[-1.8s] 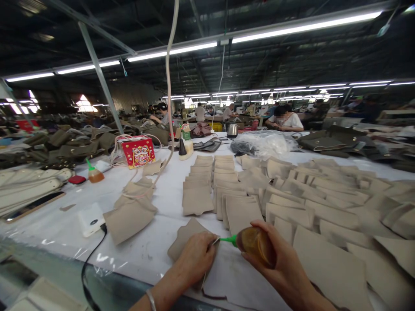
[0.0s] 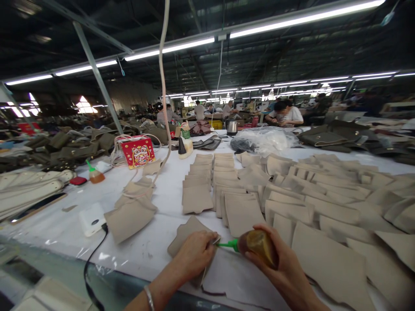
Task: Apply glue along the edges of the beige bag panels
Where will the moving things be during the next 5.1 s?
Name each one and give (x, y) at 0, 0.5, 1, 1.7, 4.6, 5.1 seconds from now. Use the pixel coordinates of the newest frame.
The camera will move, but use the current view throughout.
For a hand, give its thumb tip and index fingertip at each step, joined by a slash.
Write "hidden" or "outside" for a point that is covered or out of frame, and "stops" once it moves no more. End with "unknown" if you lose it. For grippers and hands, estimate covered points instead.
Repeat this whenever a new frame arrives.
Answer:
amber glue bottle with green nozzle: (257, 246) (256, 248) (249, 269) (253, 260) hidden hidden
beige bag panel: (190, 239) (190, 241) (190, 243) (191, 242) (192, 203) (195, 203)
left hand: (210, 245)/(220, 237) (208, 242)/(219, 234) (208, 242)/(218, 233) (208, 241)/(218, 233) (182, 214)/(177, 212) (190, 217)/(185, 203)
right hand: (250, 246)/(254, 227) (249, 252)/(253, 232) (245, 267)/(247, 243) (248, 261)/(250, 239) unknown

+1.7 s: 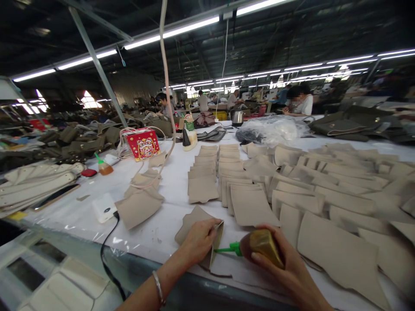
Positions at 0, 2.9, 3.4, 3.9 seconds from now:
amber glue bottle with green nozzle: (259, 247) hidden hidden outside
beige bag panel: (198, 230) (198, 193) (201, 193) (207, 185)
left hand: (215, 229)/(224, 222) (188, 204)/(183, 202) (196, 206)/(191, 194) (205, 199)/(202, 190)

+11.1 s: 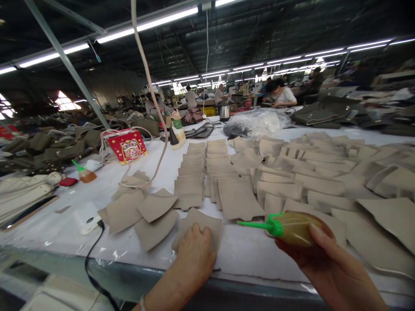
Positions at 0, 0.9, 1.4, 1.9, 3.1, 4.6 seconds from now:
amber glue bottle with green nozzle: (300, 229) (283, 223) (283, 224) (251, 214) (250, 220) (246, 240)
beige bag panel: (198, 230) (195, 227) (194, 227) stops
left hand: (211, 252)/(209, 238) (212, 248)/(211, 231) (205, 231)/(217, 218) (205, 225)/(217, 218) (207, 228)/(217, 218) (203, 228)/(211, 216)
right hand: (310, 223)/(295, 215) (281, 220)/(282, 204) (275, 222)/(282, 203) (241, 219)/(247, 197) (241, 220)/(245, 204) (238, 244)/(243, 222)

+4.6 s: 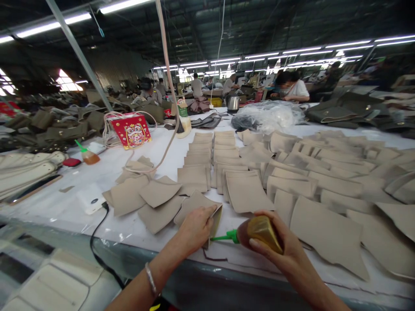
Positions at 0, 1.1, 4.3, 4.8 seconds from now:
beige bag panel: (196, 213) (196, 213) (194, 181) (194, 181)
beige bag panel: (159, 192) (159, 192) (158, 189) (179, 207)
left hand: (210, 218)/(218, 207) (211, 219)/(219, 207) (168, 201)/(167, 189) unknown

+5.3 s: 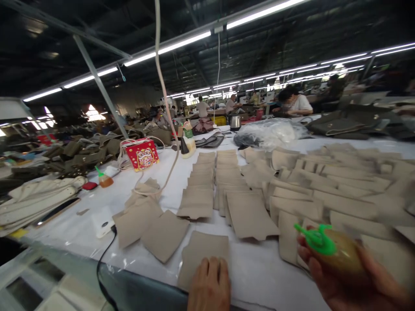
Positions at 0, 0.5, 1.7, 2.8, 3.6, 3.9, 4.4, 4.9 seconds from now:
amber glue bottle with green nozzle: (337, 255) (322, 262) (265, 256) (269, 251) (266, 268) (266, 274) (268, 276) (265, 283)
beige bag panel: (204, 257) (205, 258) (201, 248) stops
left hand: (223, 281)/(226, 262) (222, 275)/(221, 258) (213, 256)/(225, 241) (216, 258)/(224, 241) (215, 254)/(222, 239) stops
right hand: (356, 246)/(321, 236) (326, 256)/(308, 237) (256, 258)/(256, 233) (261, 253)/(265, 231) (259, 270)/(262, 244) (259, 277)/(261, 248) (261, 280)/(264, 251) (261, 285)/(261, 254)

